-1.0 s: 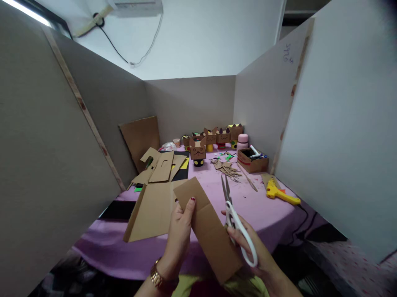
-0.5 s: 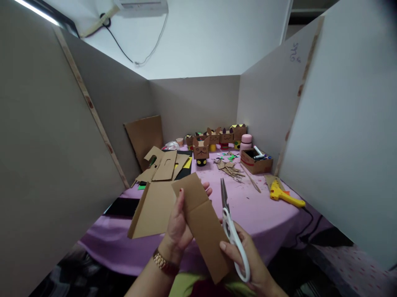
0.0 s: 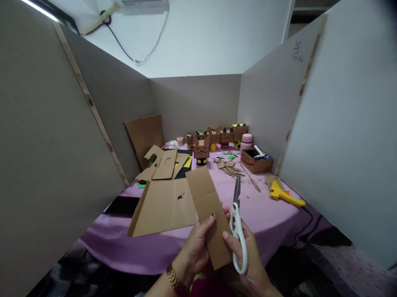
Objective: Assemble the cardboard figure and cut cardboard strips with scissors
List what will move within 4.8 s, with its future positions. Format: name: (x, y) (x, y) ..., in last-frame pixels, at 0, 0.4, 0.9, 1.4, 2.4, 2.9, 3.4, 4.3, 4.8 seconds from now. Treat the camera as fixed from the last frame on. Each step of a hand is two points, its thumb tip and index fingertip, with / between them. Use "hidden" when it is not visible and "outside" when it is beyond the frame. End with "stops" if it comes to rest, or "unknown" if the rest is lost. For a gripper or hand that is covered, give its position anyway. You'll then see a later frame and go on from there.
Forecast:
rectangular cardboard strip: (208, 214) (213, 228) (211, 214) (204, 210) (207, 196) (199, 187) (182, 178) (194, 187) (188, 196)
white-handled scissors: (237, 223) (261, 202) (256, 206) (248, 216) (236, 221) (231, 223) (218, 236) (239, 206) (246, 212)
left hand: (215, 215)/(224, 209) (216, 239)/(218, 232) (190, 204)/(186, 200) (163, 174)/(152, 166) (212, 209)/(197, 194) (210, 208)/(194, 191) (193, 198)/(178, 183) (198, 206)/(181, 189) (184, 200)/(183, 187)
right hand: (225, 234)/(227, 214) (246, 206)/(252, 192) (241, 216)/(245, 199) (233, 227)/(238, 208) (220, 231)/(227, 213) (220, 230)/(222, 213) (217, 259)/(209, 233) (239, 212)/(236, 207) (206, 220)/(204, 226)

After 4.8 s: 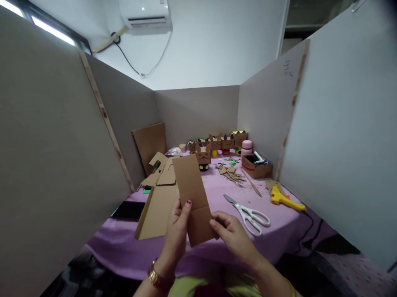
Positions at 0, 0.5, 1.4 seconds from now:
rectangular cardboard strip: (193, 198) (179, 193) (178, 183)
left hand: (190, 202)/(188, 191) (165, 188)/(173, 180) (168, 211)/(202, 199)
right hand: (210, 221)/(208, 227) (200, 230)/(198, 233) (205, 229)/(202, 235)

